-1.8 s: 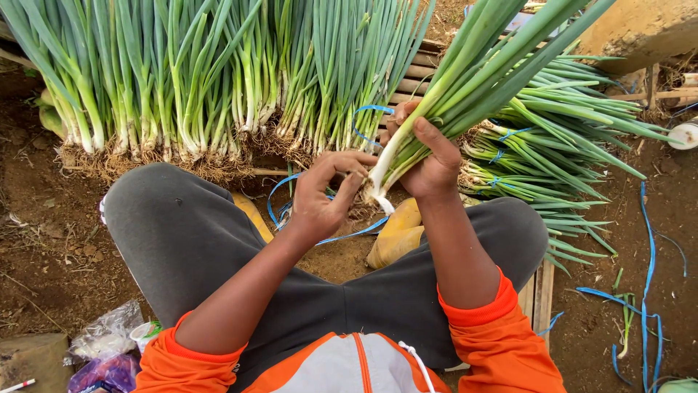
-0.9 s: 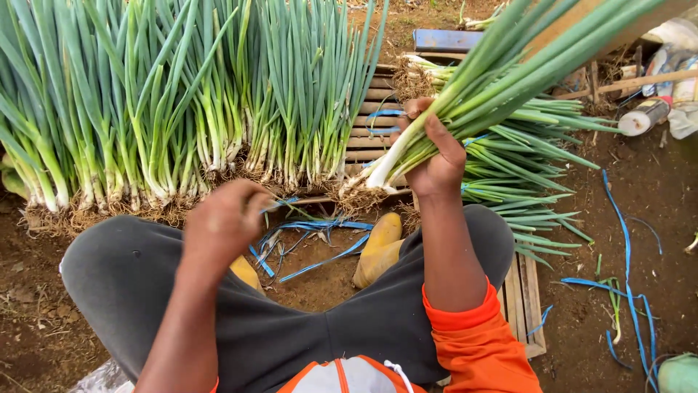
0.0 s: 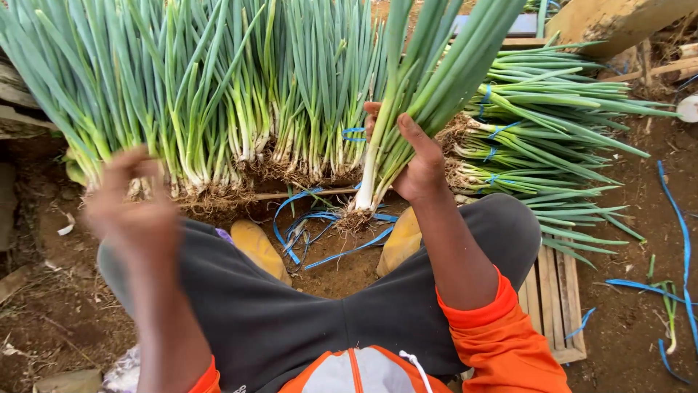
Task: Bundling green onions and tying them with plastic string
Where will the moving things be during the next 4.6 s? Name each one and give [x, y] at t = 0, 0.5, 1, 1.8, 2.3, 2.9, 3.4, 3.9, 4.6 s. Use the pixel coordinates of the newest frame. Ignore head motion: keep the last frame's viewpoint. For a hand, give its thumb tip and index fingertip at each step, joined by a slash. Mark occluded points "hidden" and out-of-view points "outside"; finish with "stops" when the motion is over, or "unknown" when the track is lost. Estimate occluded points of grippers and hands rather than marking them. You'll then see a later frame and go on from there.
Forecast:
bunch of green onions: [423, 82] [395, 93] [415, 89] [408, 87] [467, 85] [439, 86] [424, 98] [473, 85] [405, 99]
short blue plastic string: [353, 133] [358, 132] [363, 131] [346, 128] [397, 113] [372, 120] [360, 140] [406, 113] [351, 155]
left hand: [156, 161]/[148, 147] [365, 171]/[364, 161] [341, 167]/[345, 160] [349, 181]/[351, 181] [270, 204]/[271, 210] [27, 243]/outside [369, 212]/[369, 204] [305, 244]/[307, 238] [60, 280]/[24, 284]
right hand: [408, 116]/[372, 101] [378, 134]/[365, 124] [395, 117]/[381, 112] [376, 104]/[369, 112] [437, 91]/[419, 91] [419, 99]/[394, 97] [388, 131]/[387, 116] [431, 105]/[427, 98] [387, 142]/[361, 133]

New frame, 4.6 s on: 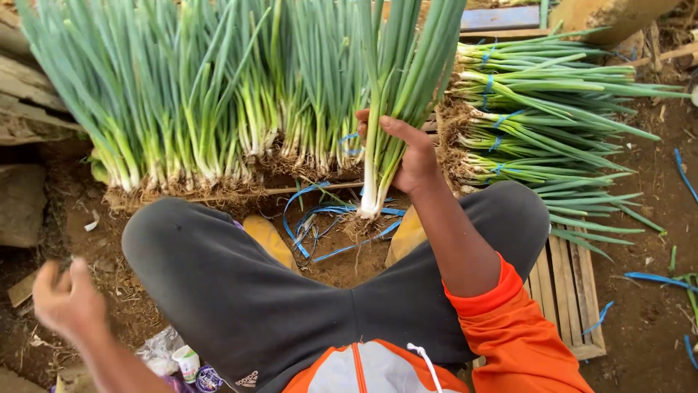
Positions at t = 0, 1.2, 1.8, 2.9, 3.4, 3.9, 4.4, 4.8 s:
bunch of green onions: [398, 82] [332, 91] [228, 80] [259, 76] [270, 76] [283, 80] [275, 100] [279, 99]
short blue plastic string: [349, 139] hidden hidden [326, 133] [338, 148] [348, 148] [358, 148] [387, 137]
left hand: [85, 266]/[54, 269] [349, 168]/[326, 150] [280, 114]/[277, 103] [249, 124]/[304, 102] [256, 130]/[318, 118] [275, 136]/[326, 153] [305, 150]/[315, 143] [315, 153]/[314, 154]
right hand: [383, 123]/[359, 117] [337, 132]/[331, 144] [351, 121]/[345, 132] [333, 117]/[330, 122] [317, 134]/[310, 118] [316, 142]/[318, 137] [387, 107]/[386, 94] [401, 127]/[397, 129]

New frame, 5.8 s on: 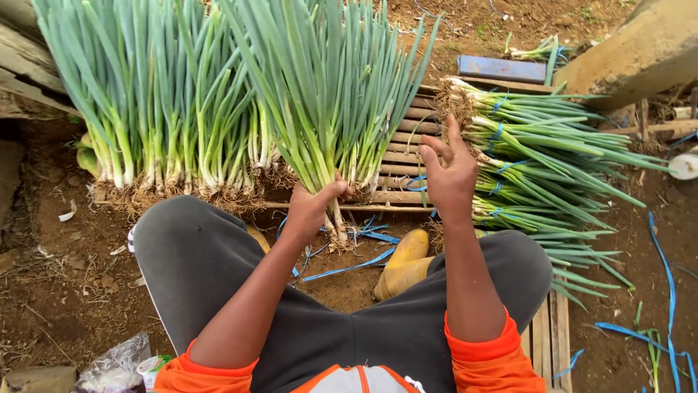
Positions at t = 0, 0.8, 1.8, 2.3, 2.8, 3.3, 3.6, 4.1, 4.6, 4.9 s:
bunch of green onions: [305, 120] [331, 135] [280, 127] [282, 125] [275, 118] [279, 114] [307, 115] [311, 114] [266, 106] [232, 118]
short blue plastic string: [416, 181] hidden [358, 175] [342, 178] [344, 189] [344, 192] [354, 194] [359, 185] [340, 173] [340, 174]
left hand: [343, 187]/[343, 187] [365, 192]/[355, 192] [325, 164]/[324, 166] [326, 171]/[325, 172] [332, 176]/[327, 178] [332, 185]/[329, 185] [349, 185]/[339, 187] [356, 176]/[344, 183] [334, 161]/[348, 165] [332, 157]/[348, 152]
right hand: [425, 152]/[450, 119] [359, 191]/[353, 170] [422, 157]/[423, 156] [410, 162]/[408, 139] [462, 144]/[468, 129] [404, 168]/[405, 165] [353, 196]/[349, 182] [371, 191]/[361, 188] [338, 198]/[334, 180] [341, 209]/[331, 187]

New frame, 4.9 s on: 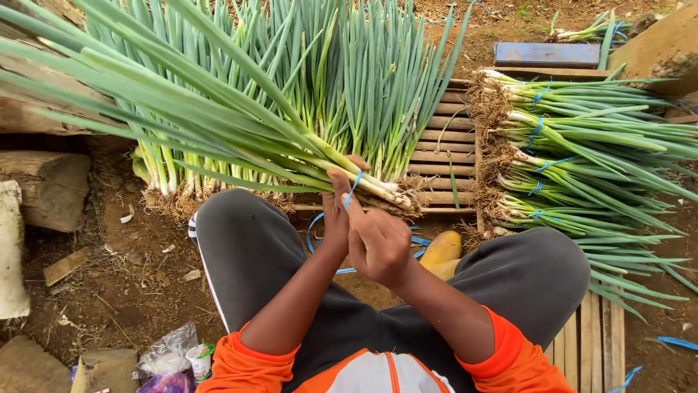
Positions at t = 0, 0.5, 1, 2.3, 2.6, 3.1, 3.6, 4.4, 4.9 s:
bunch of green onions: [251, 131] [253, 138] [297, 145] [389, 121] [385, 119] [376, 120] [374, 122] [381, 123] [364, 116]
short blue plastic string: [354, 183] [365, 174] [349, 177] hidden hidden hidden hidden [366, 187] [362, 162]
left hand: [347, 165]/[365, 158] [349, 169]/[372, 164] [337, 165]/[366, 172] [388, 203]/[360, 173] [385, 190]/[367, 187] [378, 184]/[347, 161] [374, 184]/[356, 169] [374, 192]/[380, 182] [367, 178]/[371, 186]
right hand: [353, 220]/[343, 198] [353, 214]/[351, 201] [361, 208]/[348, 194] [385, 192]/[394, 210] [389, 189]/[395, 196] [384, 185]/[384, 186] [377, 191]/[378, 191] [374, 175]/[375, 176] [373, 185]/[371, 169]

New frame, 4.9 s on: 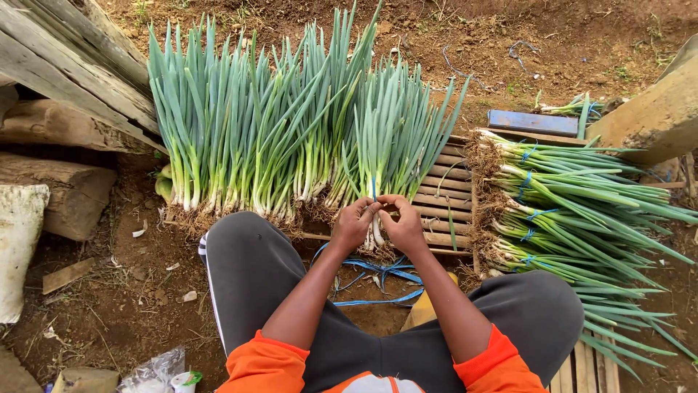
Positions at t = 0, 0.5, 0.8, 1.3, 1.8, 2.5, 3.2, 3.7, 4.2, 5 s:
bunch of green onions: [378, 153] [384, 154] [388, 154] [393, 152] [389, 156] [386, 157] [386, 157] [394, 157] stops
short blue plastic string: [373, 192] [375, 195] [376, 198] [390, 198] [380, 198] hidden hidden [392, 207] [387, 211] [396, 206]
left hand: [377, 206]/[380, 213] [381, 204]/[384, 209] [385, 206]/[388, 209] [378, 215]/[381, 204] [373, 220]/[371, 210] [372, 215]/[365, 216] [380, 210]/[373, 211] [380, 216]/[382, 206] [380, 214]/[381, 213] [381, 216]/[380, 222]
right hand: [381, 213]/[380, 200] [379, 211]/[380, 204] [382, 210]/[383, 208] [386, 206]/[388, 206] [381, 206]/[382, 205] [373, 212]/[373, 211] [377, 213]/[371, 212] [384, 213]/[381, 209] [387, 207]/[383, 207] [389, 209]/[390, 206]

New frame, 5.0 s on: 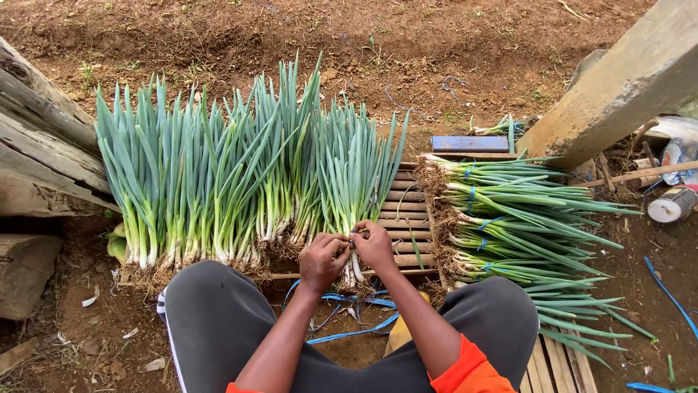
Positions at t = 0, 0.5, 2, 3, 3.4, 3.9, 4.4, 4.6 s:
left hand: [345, 245]/[345, 251] [343, 245]/[340, 250] [343, 231]/[339, 233] stops

